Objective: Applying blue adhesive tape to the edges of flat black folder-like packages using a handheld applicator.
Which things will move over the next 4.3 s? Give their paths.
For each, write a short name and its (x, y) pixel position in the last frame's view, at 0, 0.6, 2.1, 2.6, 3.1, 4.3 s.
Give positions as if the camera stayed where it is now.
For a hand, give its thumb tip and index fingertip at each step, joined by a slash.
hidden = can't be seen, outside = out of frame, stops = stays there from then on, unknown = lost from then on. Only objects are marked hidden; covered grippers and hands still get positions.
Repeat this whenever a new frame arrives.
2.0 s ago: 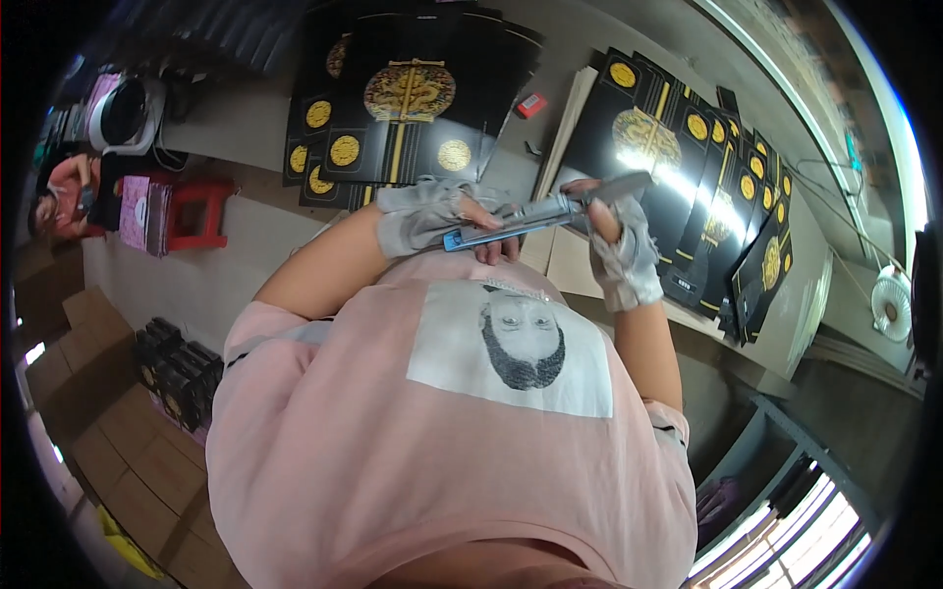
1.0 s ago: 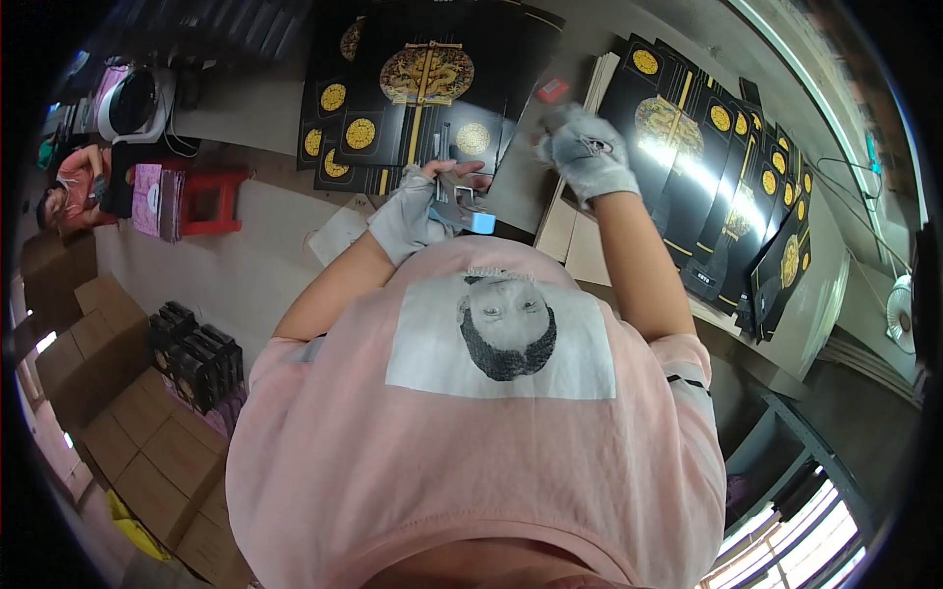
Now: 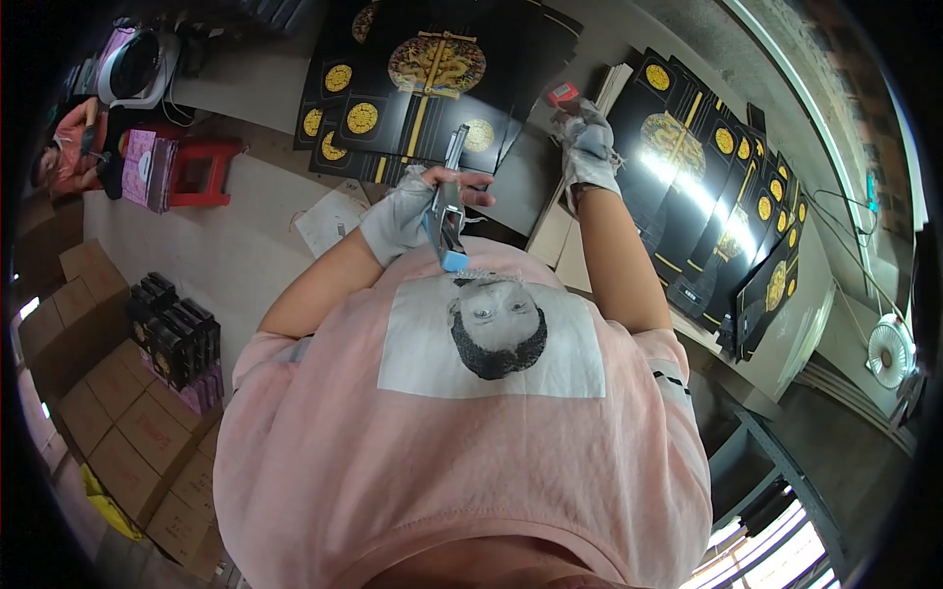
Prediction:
blue and silver plier stapler: (449, 214) (469, 212) (484, 221) (492, 224) (492, 214) (601, 255)
strip of staples: (561, 112) (508, 137) hidden hidden hidden hidden
left hand: (454, 172)/(488, 182) (477, 178)/(509, 191) (480, 162)/(498, 184) (482, 168)/(496, 181) (470, 164)/(496, 172) (566, 261)/(576, 238)
right hand: (571, 105)/(564, 100) (525, 135)/(520, 131) (491, 200)/(502, 206) (509, 203)/(513, 190) (532, 171)/(543, 153) (626, 291)/(628, 276)

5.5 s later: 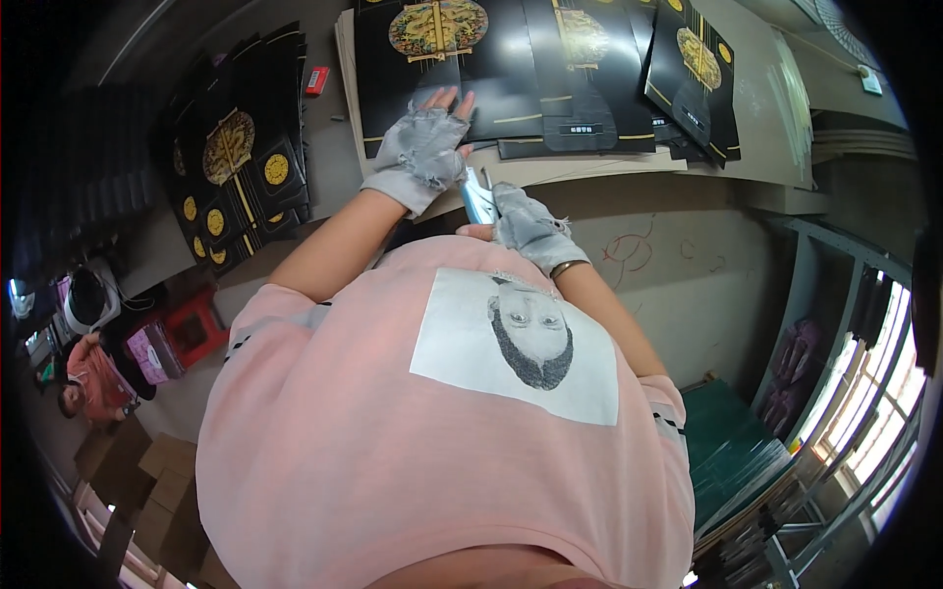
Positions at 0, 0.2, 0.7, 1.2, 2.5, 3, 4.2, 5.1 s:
blue and silver plier stapler: (477, 197) (485, 202) (559, 204) (551, 218) (582, 214) (579, 203) (585, 158) (513, 191)
black folder with gold emblem: (439, 29) (437, 31) (455, 64) (484, 90) (514, 88) (534, 74) (561, 18) (561, 18)
black folder with gold emblem: (228, 146) (228, 146) (228, 146) (228, 146) (228, 146) (228, 146) (228, 146) (257, 159)
left hand: (468, 147)/(469, 95) (470, 143)/(481, 91) (488, 186)/(501, 145) (497, 218)/(518, 198) (445, 161)/(408, 141) (470, 158)/(466, 157) (361, 158)/(321, 127) (317, 203)/(309, 170)
right hand: (471, 229)/(497, 204) (493, 231)/(509, 209) (546, 240)/(547, 228) (541, 250)/(542, 238) (564, 237)/(569, 233) (557, 217)/(557, 205) (578, 164)/(568, 168) (510, 229)/(509, 218)

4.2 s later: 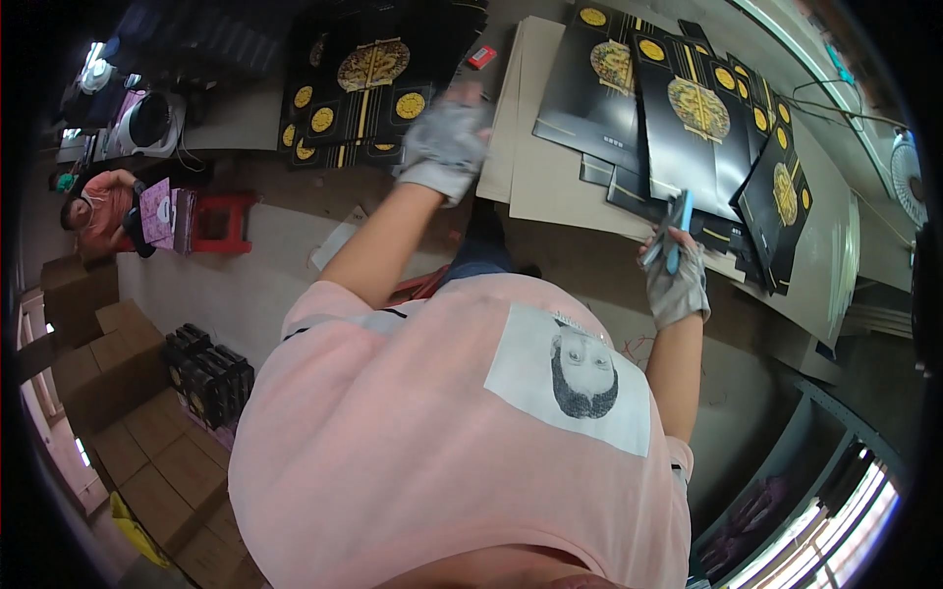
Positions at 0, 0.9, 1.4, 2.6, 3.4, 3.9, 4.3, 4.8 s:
blue and silver plier stapler: (675, 228) (604, 230) (613, 242) (617, 244) (610, 237) (612, 239) (606, 241) (648, 308)
black folder with gold emblem: (373, 65) (391, 90) (416, 77) (590, 127) (628, 132) (652, 142) (651, 142) (649, 182)
left hand: (492, 136)/(474, 90) (426, 155)/(435, 123) (449, 126)/(456, 99) (566, 231)/(601, 213) (557, 186)/(565, 174) (585, 202)/(596, 193) (589, 203)/(602, 192) (551, 59)/(525, 36)
right hand: (668, 230)/(657, 232) (589, 261)/(589, 253) (596, 270)/(601, 269) (597, 265)/(600, 262) (588, 260)/(592, 254) (592, 264)/(596, 256) (590, 269)/(598, 262) (631, 331)/(626, 318)

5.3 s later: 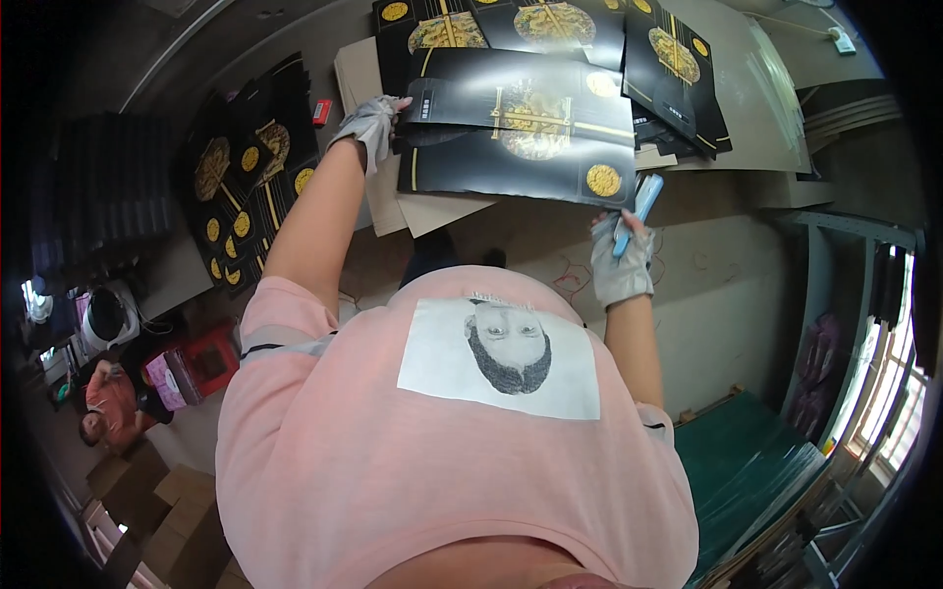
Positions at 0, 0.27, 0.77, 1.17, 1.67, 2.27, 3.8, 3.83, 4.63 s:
blue and silver plier stapler: (638, 211) (641, 162) (627, 123) (558, 202) (562, 196) (580, 185) (540, 203) (538, 203) (513, 188)
black folder with gold emblem: (533, 119) (517, 95) (490, 70) (492, 53) (500, 54) (513, 58) (502, 26) stops
black folder with gold emblem: (212, 168) (212, 168) (212, 168) (212, 168) (212, 168) (212, 168) (205, 180) (208, 179) (243, 194)
left hand: (411, 102)/(397, 112) (397, 110)/(390, 119) (377, 128)/(384, 128) (462, 150)/(463, 156) (483, 154)/(486, 158) (437, 149)/(440, 157) (270, 192)/(242, 192) (279, 191)/(251, 189) (311, 218)/(292, 184)
right hand: (628, 213)/(618, 213) (632, 154)/(622, 150) (618, 118)/(609, 117) (542, 229)/(545, 219) (539, 224)/(549, 220) (560, 208)/(566, 204) (535, 206)/(529, 211) (532, 208)/(527, 213) (509, 223)/(508, 218)

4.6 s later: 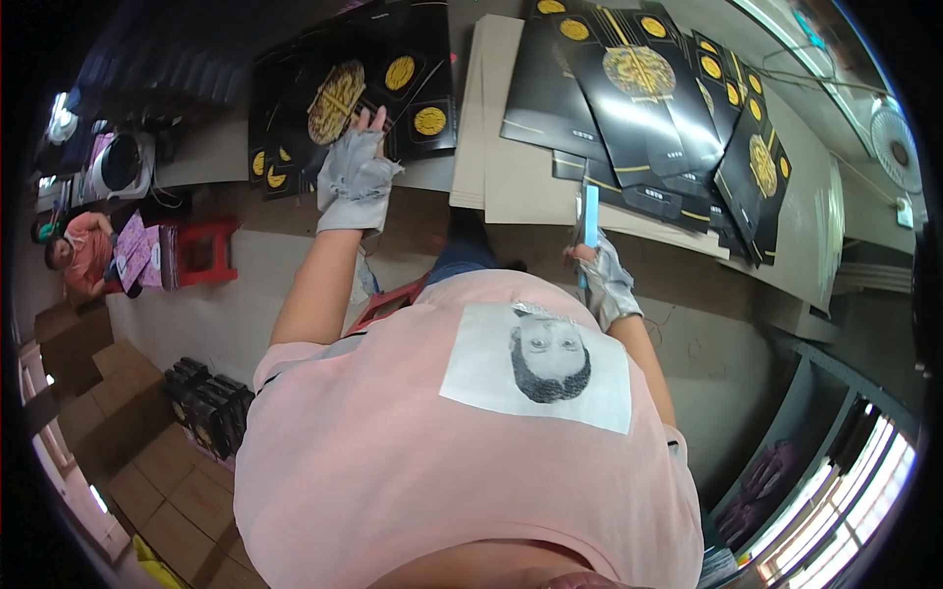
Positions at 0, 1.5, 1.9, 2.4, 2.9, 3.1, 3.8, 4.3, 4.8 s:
blue and silver plier stapler: (589, 218) (631, 256) (607, 245) (584, 238) (583, 235) (580, 234) (629, 293) (649, 267) (606, 232)
black folder with gold emblem: (337, 102) (637, 149) (641, 152) (635, 144) (630, 139) (632, 138) (634, 178) (646, 106) (659, 111)
left hand: (391, 157)/(390, 116) (558, 183)/(555, 135) (546, 181)/(548, 165) (556, 195)/(555, 182) (552, 197)/(559, 185) (556, 197)/(563, 183) (519, 84)/(511, 78) (536, 147)/(538, 144) (606, 202)/(600, 205)
right hand: (573, 247)/(572, 242) (608, 274)/(613, 267) (588, 264)/(590, 254) (562, 263)/(564, 252) (563, 258)/(566, 250) (564, 259)/(568, 252) (618, 318)/(618, 307) (629, 273)/(629, 259) (579, 247)/(582, 239)

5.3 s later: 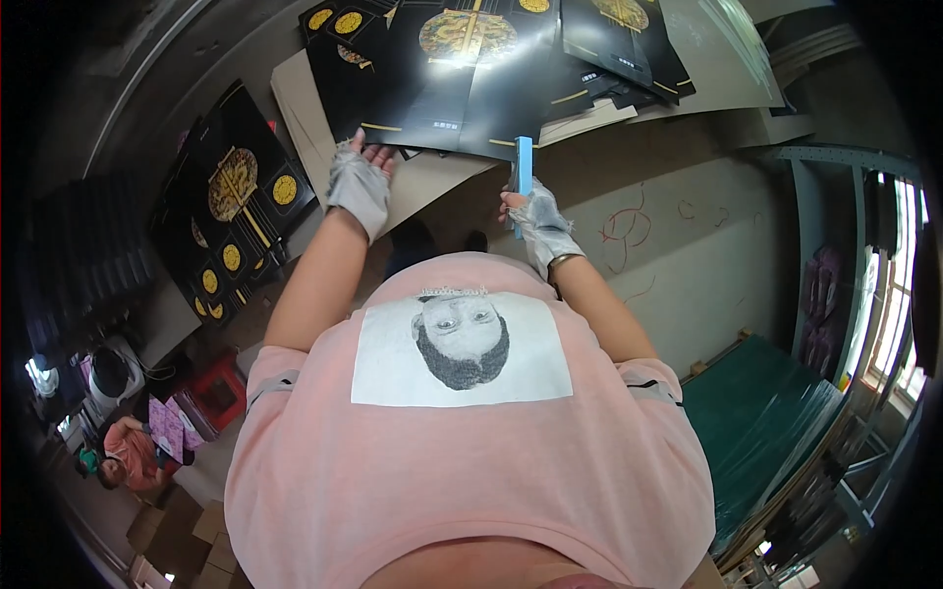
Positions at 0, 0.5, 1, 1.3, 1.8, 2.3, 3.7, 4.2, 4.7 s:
blue and silver plier stapler: (523, 171) (549, 149) (476, 165) (497, 134) (490, 167) (513, 153) (511, 153) (505, 167) (484, 176)
black folder with gold emblem: (469, 38) (454, 35) (469, 35) (479, 16) (490, 6) (490, 6) (490, 6) hidden hidden
black folder with gold emblem: (231, 183) (231, 183) (231, 183) (231, 183) (228, 185) (359, 91) (403, 79) (453, 70) (453, 64)
left hand: (362, 131)/(375, 134) (403, 149)/(396, 147) (442, 153)/(442, 155) (419, 142)/(421, 137) (280, 223)/(269, 199) (440, 137)/(443, 111) (358, 164)/(333, 159) (418, 161)/(425, 137) (436, 155)/(440, 140)
right hand: (500, 194)/(506, 189) (524, 170)/(530, 165) (464, 194)/(472, 191) (480, 162)/(490, 164) (485, 192)/(475, 185) (497, 184)/(496, 163) (505, 183)/(510, 177) (494, 198)/(493, 186) (479, 209)/(481, 198)

